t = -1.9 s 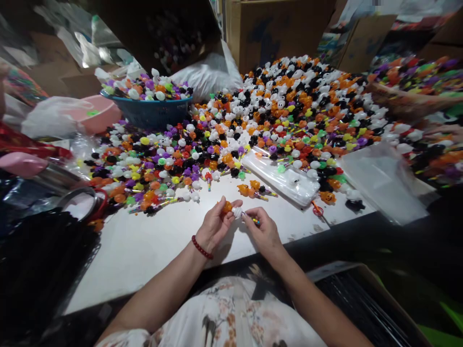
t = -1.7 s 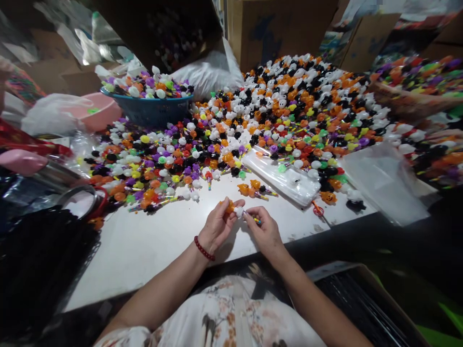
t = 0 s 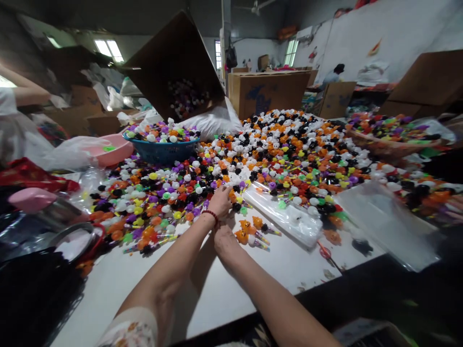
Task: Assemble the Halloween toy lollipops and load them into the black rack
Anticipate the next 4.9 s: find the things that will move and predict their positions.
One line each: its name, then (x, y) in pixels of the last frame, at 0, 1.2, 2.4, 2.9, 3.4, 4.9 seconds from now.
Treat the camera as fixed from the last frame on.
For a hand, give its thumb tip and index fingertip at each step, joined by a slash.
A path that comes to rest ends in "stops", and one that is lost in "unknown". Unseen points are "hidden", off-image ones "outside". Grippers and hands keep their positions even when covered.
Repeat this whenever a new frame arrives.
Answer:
orange pumpkin head: hidden (229, 240) (237, 238) (238, 278) stops
stick with red bead: hidden (237, 245) (245, 240) (251, 271) stops
stick with orange bead: hidden hidden hidden hidden (234, 204) (225, 207)
left hand: (231, 202)/(235, 192) (231, 228)/(233, 228) (232, 228)/(231, 242) (220, 220)/(221, 223) (216, 213)/(222, 216) (209, 209)/(216, 216)
right hand: (215, 232)/(208, 223) (239, 248)/(234, 240) (244, 239)/(241, 244) (218, 204)/(224, 200) (234, 212)/(230, 208) (223, 203)/(227, 206)

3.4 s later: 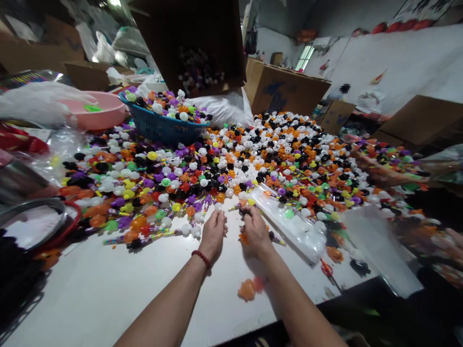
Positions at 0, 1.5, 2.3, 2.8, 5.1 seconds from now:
stick with orange bead: (246, 205) (237, 207) (235, 215) (236, 217) (237, 221)
right hand: (245, 215)/(240, 209) (236, 203)/(238, 207) (233, 214)/(235, 215) (236, 215)/(238, 216) (231, 221)/(233, 218)

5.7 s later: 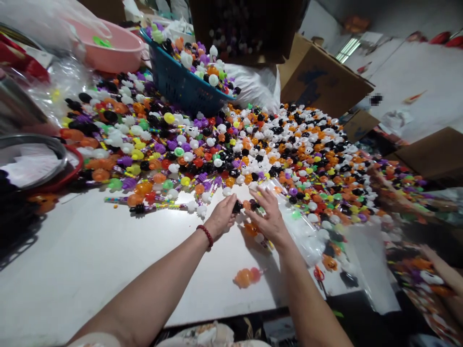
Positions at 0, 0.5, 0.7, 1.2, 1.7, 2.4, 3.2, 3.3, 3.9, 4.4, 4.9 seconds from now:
black toy head: (237, 206) (236, 210) (244, 210) (247, 215) (248, 223) stops
stick with orange bead: (247, 205) (242, 213) (247, 210) (244, 214) hidden hidden hidden (246, 219) hidden hidden hidden
white toy head: hidden hidden (227, 192) (227, 192) (230, 197) (239, 205) (235, 206) (233, 209) (240, 223) (247, 236) (247, 236)
stick with yellow bead: (260, 195) (260, 195) (260, 195) (266, 182) (242, 202) (253, 206) (249, 210) (251, 210) (257, 217) (264, 225) (264, 225)
black toy head: hidden (244, 190) (244, 190) (244, 190) (244, 190) (244, 190) (244, 190) (244, 190) (227, 193) (231, 200) (233, 205)
stick with green bead: hidden hidden hidden hidden hidden hidden hidden hidden hidden (255, 197) (242, 203)
left hand: (236, 194)/(239, 204) (237, 197)/(237, 209) (241, 202)/(240, 213) (242, 203)/(240, 215) (236, 195)/(235, 188) (239, 196)/(238, 204) (237, 199)/(231, 210) (235, 198)/(232, 208) (230, 193)/(228, 186) (223, 190)/(230, 196) (225, 191)/(233, 201)
right hand: (247, 210)/(251, 192) (239, 212)/(233, 209) (255, 202)/(253, 199) (262, 186)/(261, 183) (235, 203)/(235, 189) (250, 211)/(245, 200) (240, 210)/(241, 214) (247, 202)/(246, 209) (231, 202)/(228, 187) (257, 199)/(255, 198) (247, 198)/(249, 199)

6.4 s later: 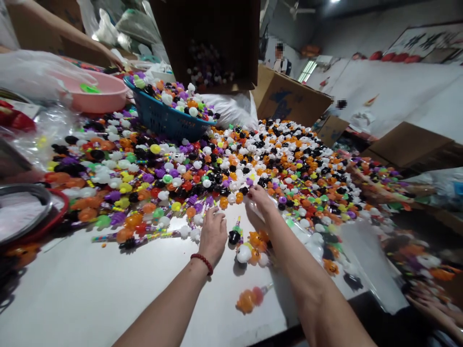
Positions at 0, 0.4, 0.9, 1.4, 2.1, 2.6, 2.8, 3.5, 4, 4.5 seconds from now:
stick with purple bead: hidden (260, 199) (240, 202) (243, 223) (248, 229) (244, 227) (244, 225) (254, 192) (236, 210) (236, 216)
orange pumpkin head: (224, 202) (224, 202) (224, 202) (220, 210) (227, 218) (229, 219) (229, 220) (234, 223) hidden hidden
stick with yellow bead: hidden hidden (239, 194) (238, 211) (235, 220) (235, 221) (236, 220) (238, 216) hidden hidden
black toy head: hidden hidden hidden (245, 192) (245, 192) (245, 192) (245, 192) (245, 192) (227, 205) (221, 215)
left hand: (223, 220)/(227, 217) (223, 216)/(226, 215) (224, 214)/(224, 207) (224, 212)/(224, 208) (224, 211)/(225, 211) (227, 212)/(226, 217) (228, 213)/(227, 219) (232, 219)/(230, 219) (228, 215)/(224, 202) (218, 208)/(220, 214)
right hand: (245, 186)/(246, 192) (248, 198)/(246, 202) (234, 204)/(239, 201) (235, 223)/(234, 214) (249, 232)/(238, 223) (251, 232)/(239, 227) (249, 230)/(238, 228) (250, 193)/(245, 187) (238, 215)/(226, 197) (237, 220)/(234, 220)

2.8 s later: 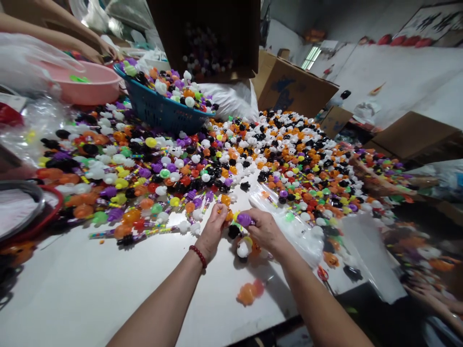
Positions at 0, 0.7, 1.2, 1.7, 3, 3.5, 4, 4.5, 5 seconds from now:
stick with purple bead: (244, 220) (254, 186) (236, 205) (236, 211) (248, 207) hidden hidden hidden hidden
black toy head: (245, 187) (245, 187) (226, 200) (221, 210) (242, 203) hidden hidden hidden hidden
white toy head: hidden hidden hidden hidden (233, 197) (231, 194) (213, 205) (224, 208) (228, 212)
yellow stick with pale bead: hidden hidden hidden hidden hidden hidden (221, 201) (245, 200) (243, 208)
left hand: (228, 207)/(227, 213) (232, 213)/(230, 214) (228, 209)/(223, 197) (217, 203)/(220, 208) (218, 205)/(221, 215) (222, 206)/(221, 201) (211, 204)/(210, 199) (224, 207)/(223, 204) (226, 207)/(230, 214)
right hand: (249, 225)/(238, 222) (250, 187)/(245, 180) (238, 209)/(226, 191) (237, 215)/(234, 215) (252, 203)/(250, 200) (232, 200)/(228, 190) (220, 206)/(217, 201) (243, 198)/(245, 198) (240, 207)/(242, 209)

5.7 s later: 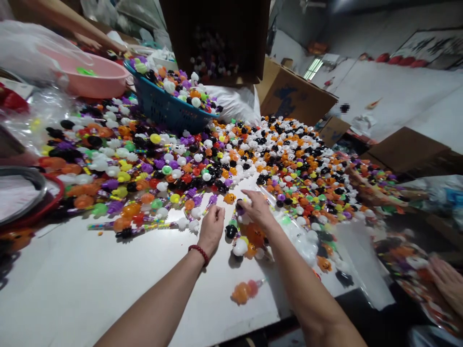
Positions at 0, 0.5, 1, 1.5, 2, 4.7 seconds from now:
orange pumpkin head: (229, 199) (209, 208) (217, 209) (225, 210) (226, 212) hidden
stick with purple bead: hidden (223, 205) (233, 201) (238, 211) (236, 213) hidden
left hand: (224, 209)/(223, 217) (219, 204)/(215, 205) unknown
right hand: (241, 202)/(241, 193) (223, 210)/(213, 199) (231, 198)/(235, 200) (238, 210)/(243, 211) (230, 214)/(234, 214) unknown

